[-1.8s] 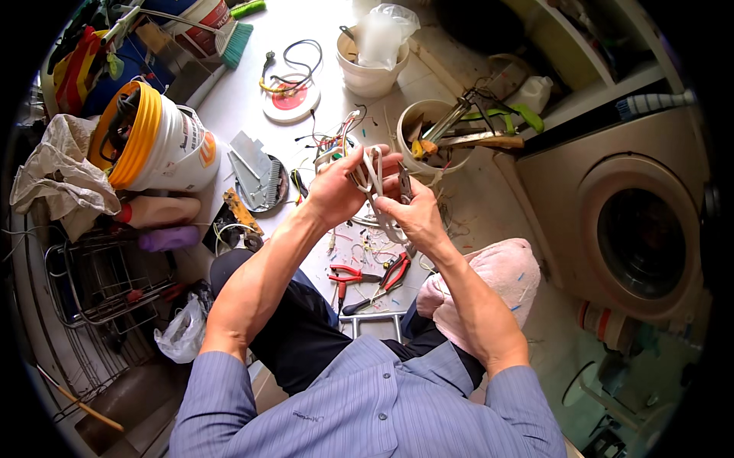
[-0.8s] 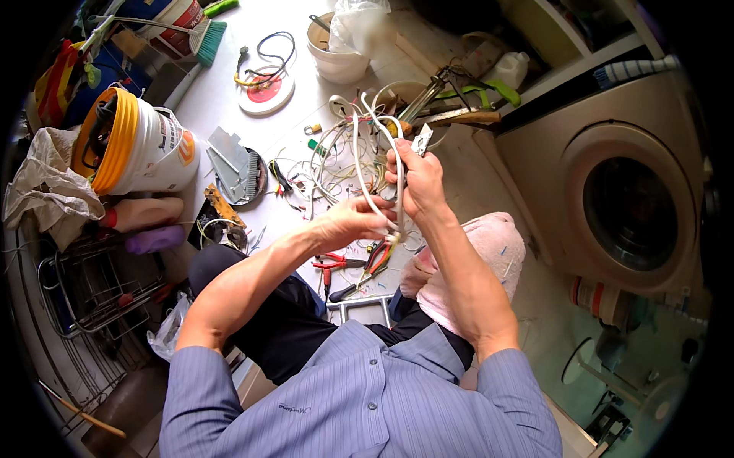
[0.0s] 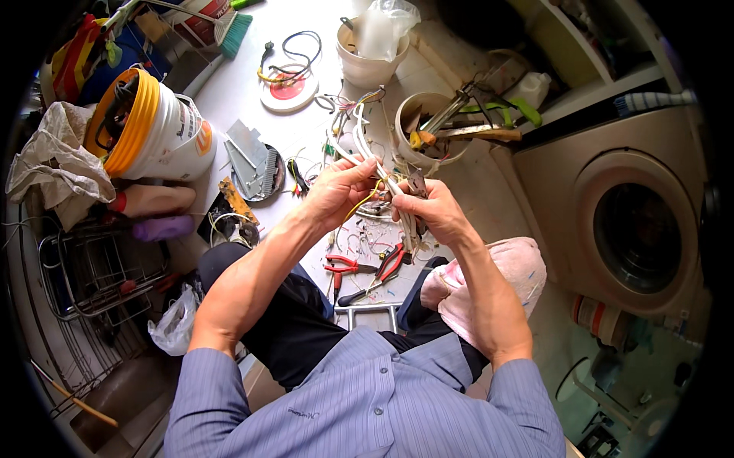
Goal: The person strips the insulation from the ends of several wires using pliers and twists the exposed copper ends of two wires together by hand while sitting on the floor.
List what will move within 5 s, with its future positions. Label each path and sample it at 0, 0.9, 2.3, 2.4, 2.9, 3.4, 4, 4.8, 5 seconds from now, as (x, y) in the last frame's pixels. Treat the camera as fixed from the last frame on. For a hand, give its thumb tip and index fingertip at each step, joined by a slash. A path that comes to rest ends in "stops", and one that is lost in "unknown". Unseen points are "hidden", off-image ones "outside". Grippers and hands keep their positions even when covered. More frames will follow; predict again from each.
white cable bundle with colored wire ends: (382, 177) (383, 179) (382, 163) (379, 164) (379, 160) (367, 173) (384, 201) (404, 179) (404, 178)
metal wire stripping tool: (417, 187) (412, 191) (393, 191) (391, 191) (392, 182) (454, 157) (404, 170) (419, 171) (420, 170)
thin yellow wire: (361, 203) (348, 223) hidden hidden hidden hidden hidden (376, 176) (382, 176)
left hand: (370, 160)/(380, 163) (381, 178)/(397, 177) (375, 194)/(376, 201) (374, 192)/(370, 197) (372, 182)/(369, 185) (350, 209)/(362, 205) (386, 202)/(403, 209) (364, 160)/(379, 166) (369, 162)/(380, 167)
right hand: (395, 199)/(391, 202) (390, 194)/(390, 184) (394, 198)/(407, 196) (391, 199)/(406, 196) (392, 189)/(405, 183) (452, 158)/(453, 157) (386, 180)/(392, 188) (395, 187)/(395, 181) (398, 185)/(398, 179)

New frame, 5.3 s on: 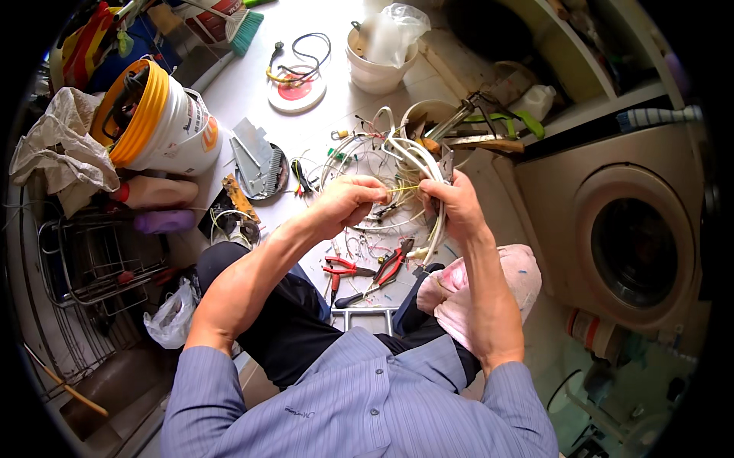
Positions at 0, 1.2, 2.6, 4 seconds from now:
white cable bundle with colored wire ends: (427, 177) (433, 190) (407, 219) (410, 217)
metal wire stripping tool: (446, 167) (446, 161) (413, 169) (410, 175)
thin yellow wire: (397, 189) (237, 220) hidden hidden
left hand: (383, 193)/(388, 200) (252, 245)/(244, 224) (402, 237)/(416, 241) (415, 275)/(416, 265)
right hand: (424, 182)/(424, 178) (429, 167)/(425, 175) (396, 176)/(398, 186) (394, 184)/(397, 188)

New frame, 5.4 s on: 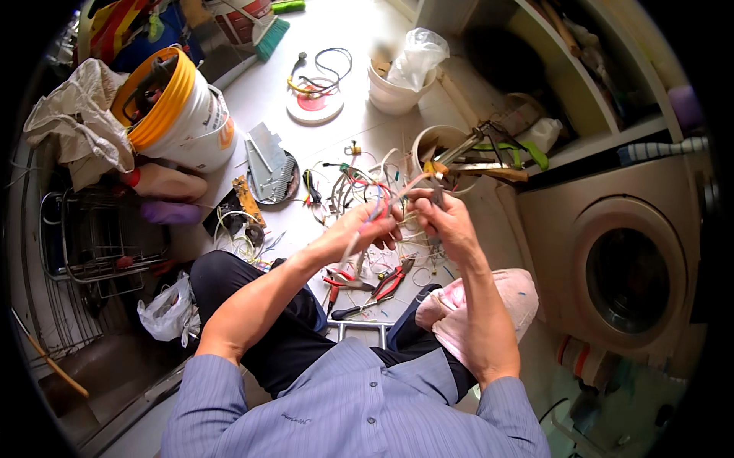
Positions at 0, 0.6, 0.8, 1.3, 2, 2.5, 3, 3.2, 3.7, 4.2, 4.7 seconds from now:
white cable bundle with colored wire ends: (384, 208) (395, 206) (390, 202) (383, 203) (393, 207) (390, 210) (383, 207) (382, 207) (383, 211) (390, 213) (394, 227)
metal wire stripping tool: (436, 197) (428, 199) (415, 206) (448, 199) (425, 201) (430, 200) (405, 211) (405, 210) (404, 214) (406, 214) (400, 198)
left hand: (393, 222)/(397, 218) (391, 219)/(399, 200) (388, 199)/(395, 192) (383, 197)/(388, 199) (397, 218)/(395, 189) (398, 220)/(402, 216) (392, 210)/(381, 219) (392, 213)/(379, 220) (392, 218)/(387, 209) (387, 220)/(389, 212) (389, 239)/(394, 234)
right hand: (416, 205)/(409, 200) (405, 206)/(401, 202) (393, 215)/(388, 202) (437, 203)/(436, 189) (407, 208)/(409, 211) (412, 202)/(410, 208) (412, 215)/(418, 213) (415, 214)/(418, 212) (419, 216)/(420, 216) (417, 212)/(417, 212) (431, 206)/(430, 208)

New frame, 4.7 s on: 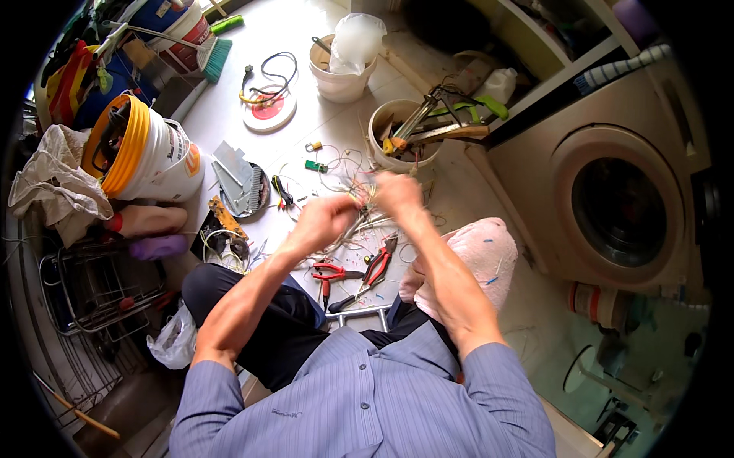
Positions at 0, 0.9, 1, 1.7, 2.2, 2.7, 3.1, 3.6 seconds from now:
white cable bundle with colored wire ends: (359, 208) (345, 201) (346, 198) (348, 197) (347, 198) (338, 203) (338, 193) (347, 193)
metal wire stripping tool: (367, 181) (367, 196) (366, 197) (366, 195) (364, 197) (401, 189) (364, 186) (366, 195)
left hand: (356, 222)/(361, 215) (349, 194)/(350, 191) (352, 195)/(348, 188) (352, 201)/(357, 207) (351, 202)/(344, 206) (343, 199)/(344, 207) (342, 192)/(347, 198) (349, 194)/(351, 205)
right hand: (399, 182)/(399, 184) (379, 195)/(379, 192) (380, 196)/(380, 194) (379, 193)/(380, 194) (379, 197)/(380, 199) (403, 194)/(414, 195) (366, 193)/(377, 186) (364, 200)/(378, 198)

